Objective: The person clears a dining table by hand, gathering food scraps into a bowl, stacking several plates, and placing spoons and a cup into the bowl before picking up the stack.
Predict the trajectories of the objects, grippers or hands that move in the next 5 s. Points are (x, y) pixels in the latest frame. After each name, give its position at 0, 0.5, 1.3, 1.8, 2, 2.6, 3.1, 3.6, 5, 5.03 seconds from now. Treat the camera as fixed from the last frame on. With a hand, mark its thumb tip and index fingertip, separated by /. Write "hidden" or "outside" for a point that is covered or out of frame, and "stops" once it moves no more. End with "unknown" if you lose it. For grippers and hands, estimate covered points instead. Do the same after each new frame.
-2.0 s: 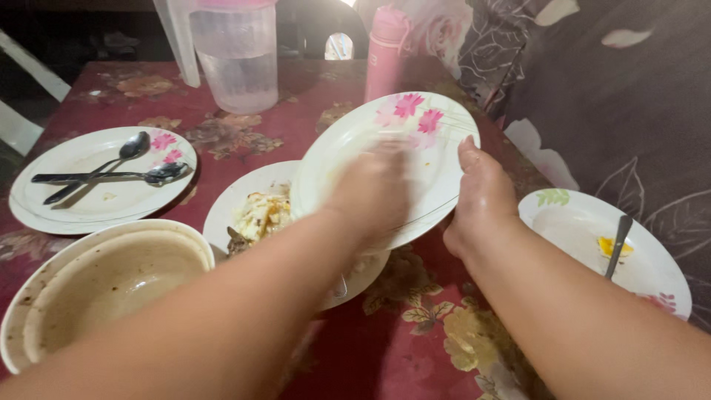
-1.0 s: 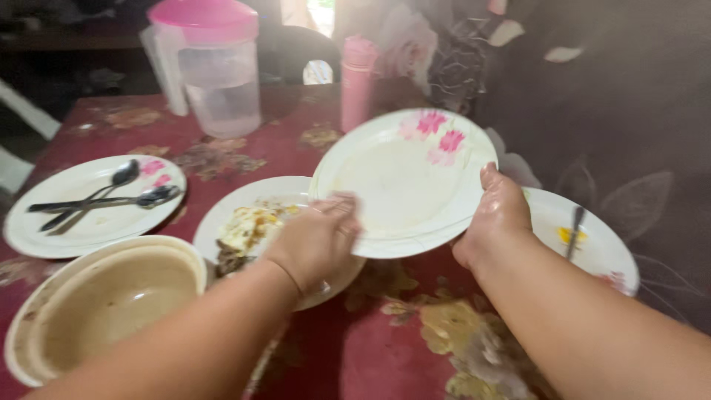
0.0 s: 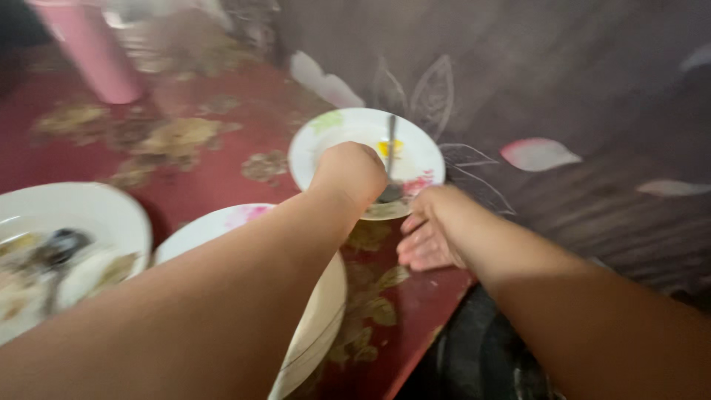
deep plate with green leaves and red flowers: (367, 162) (374, 172) (394, 158) (358, 191) (312, 205) (101, 242) (106, 149) (57, 131) (66, 174) (67, 172)
metal spoon: (391, 161) (396, 164) (294, 123) (236, 248) (237, 254) (239, 273) stops
left hand: (368, 180)/(368, 178) (411, 200)/(397, 194) (316, 181)/(327, 170) (243, 260)/(230, 245) (202, 206)/(199, 184) (176, 166)/(181, 149) (123, 207)/(149, 201) (191, 145)/(191, 107) (188, 161)/(170, 113) (176, 153)/(160, 120)
right hand: (412, 207)/(407, 228) (431, 198)/(410, 205) (448, 174)/(440, 168) (445, 190)/(428, 182) (415, 178)/(383, 171) (246, 167)/(216, 168) (205, 82)/(193, 94) (159, 63)/(157, 83) (162, 98)/(152, 111) (162, 100)/(151, 115)

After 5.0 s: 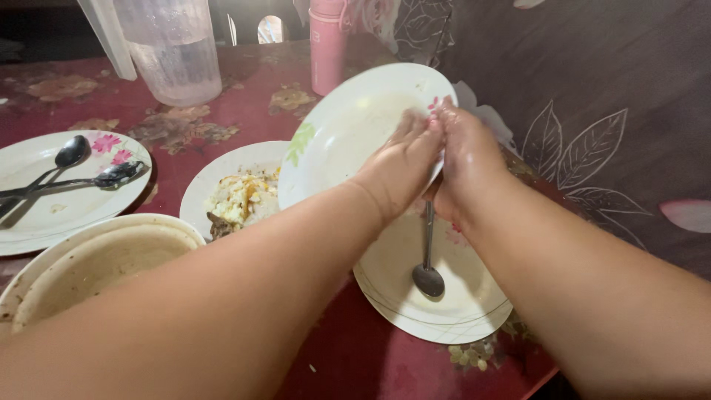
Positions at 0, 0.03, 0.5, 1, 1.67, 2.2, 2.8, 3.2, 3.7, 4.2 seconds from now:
white plate with pink flowers: (435, 271) (435, 271) (435, 271) (435, 271) (435, 271) (435, 271) (430, 269) (466, 273) (460, 305) (460, 305)
deep plate with green leaves and red flowers: (367, 144) (367, 143) (409, 130) (431, 170) (456, 163) (635, 230) (628, 286) (523, 290) (495, 317) (495, 317)
metal spoon: (428, 251) (428, 251) (428, 251) (428, 251) (428, 251) (428, 251) (431, 249) (469, 254) (485, 261) (485, 261)
cream bowl: (98, 276) (98, 276) (98, 276) (98, 276) (98, 276) (98, 276) (98, 276) (98, 276) (98, 276) (49, 275)
left hand: (435, 154)/(429, 117) (424, 147)/(405, 122) (310, 184)/(300, 173) (362, 153)/(358, 140) (306, 168)/(303, 147) (379, 268)/(331, 243) (339, 261)/(316, 246) (356, 239)/(345, 234) (293, 220)/(277, 211) (77, 296)/(24, 346)
right hand: (446, 105)/(416, 114) (443, 107)/(415, 116) (487, 76)/(452, 94) (505, 121)/(471, 127) (533, 116)/(501, 127) outside/(695, 207) outside/(682, 258) (590, 293)/(559, 299) (498, 235)/(516, 199) (349, 235)/(344, 211)

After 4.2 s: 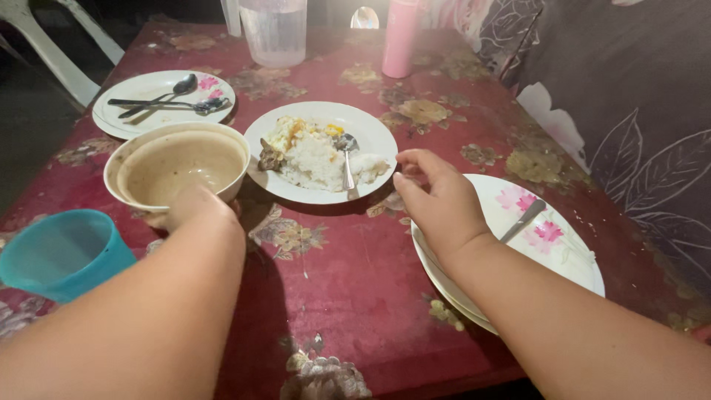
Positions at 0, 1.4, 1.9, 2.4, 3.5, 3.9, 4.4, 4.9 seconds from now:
metal spoon: (517, 228) (506, 230) (559, 221) (559, 221) (559, 221) (559, 221) (559, 221) hidden
cream bowl: (178, 169) (501, 227) (504, 211) (504, 211) (493, 229) (506, 225) stops
blue plastic cup: (69, 258) (69, 258) (69, 258) (149, 239) (594, 209) (540, 219) (480, 206) (480, 206)
white plate with pink flowers: (164, 103) (164, 103) (164, 103) (164, 103) (164, 103) (164, 103) (164, 103) (198, 118)
pair of metal spoons: (167, 101) (167, 101) (167, 101) (167, 101) (167, 101) (167, 101) (167, 101) (201, 115)
left hand: (191, 189)/(152, 216) (461, 233)/(454, 232) (325, 178)/(290, 145) (135, 265)/(121, 188) (503, 205)/(504, 213) (447, 197)/(442, 198) (300, 139)/(305, 137) (191, 141)/(192, 141)
right hand: (398, 181)/(397, 164) (587, 238)/(569, 235) (344, 156)/(338, 156) (145, 283)/(187, 234) (584, 263)/(618, 185) (513, 242)/(541, 234) (393, 166)/(443, 115) (234, 126)/(249, 139)

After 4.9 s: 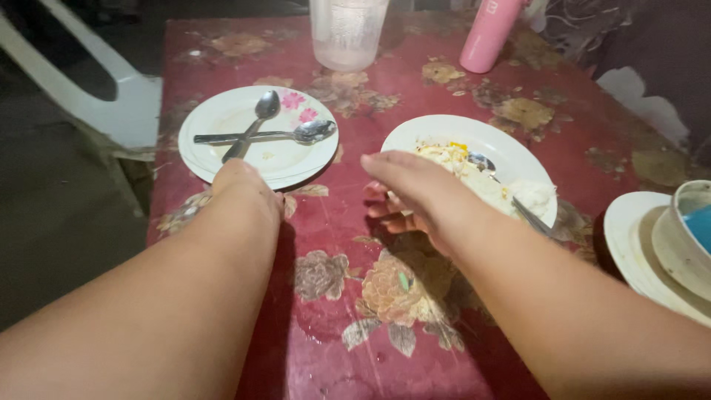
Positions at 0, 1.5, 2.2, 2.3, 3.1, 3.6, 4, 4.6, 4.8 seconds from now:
metal spoon: hidden (701, 222) outside outside outside outside outside stops
cream bowl: (689, 236) (671, 253) outside outside outside outside (689, 281) stops
blue plastic cup: (700, 228) (674, 249) outside outside outside (707, 290) (669, 278) stops
white plate with pink flowers: (258, 136) (574, 236) (680, 296) (687, 292) outside stops
pair of metal spoons: (259, 131) (515, 200) (609, 256) (618, 254) (652, 269) (623, 176) outside (636, 184) (666, 217)
left hand: (256, 165)/(251, 163) (494, 256)/(479, 234) (552, 273)/(547, 260) (561, 273)/(557, 261) (650, 273)/(641, 258) (623, 190)/(600, 188) (689, 226)/(665, 218) (651, 213)/(661, 220) (664, 181)/(662, 153)
right hand: (372, 163)/(366, 170) outside/(680, 308) outside outside outside outside outside outside outside

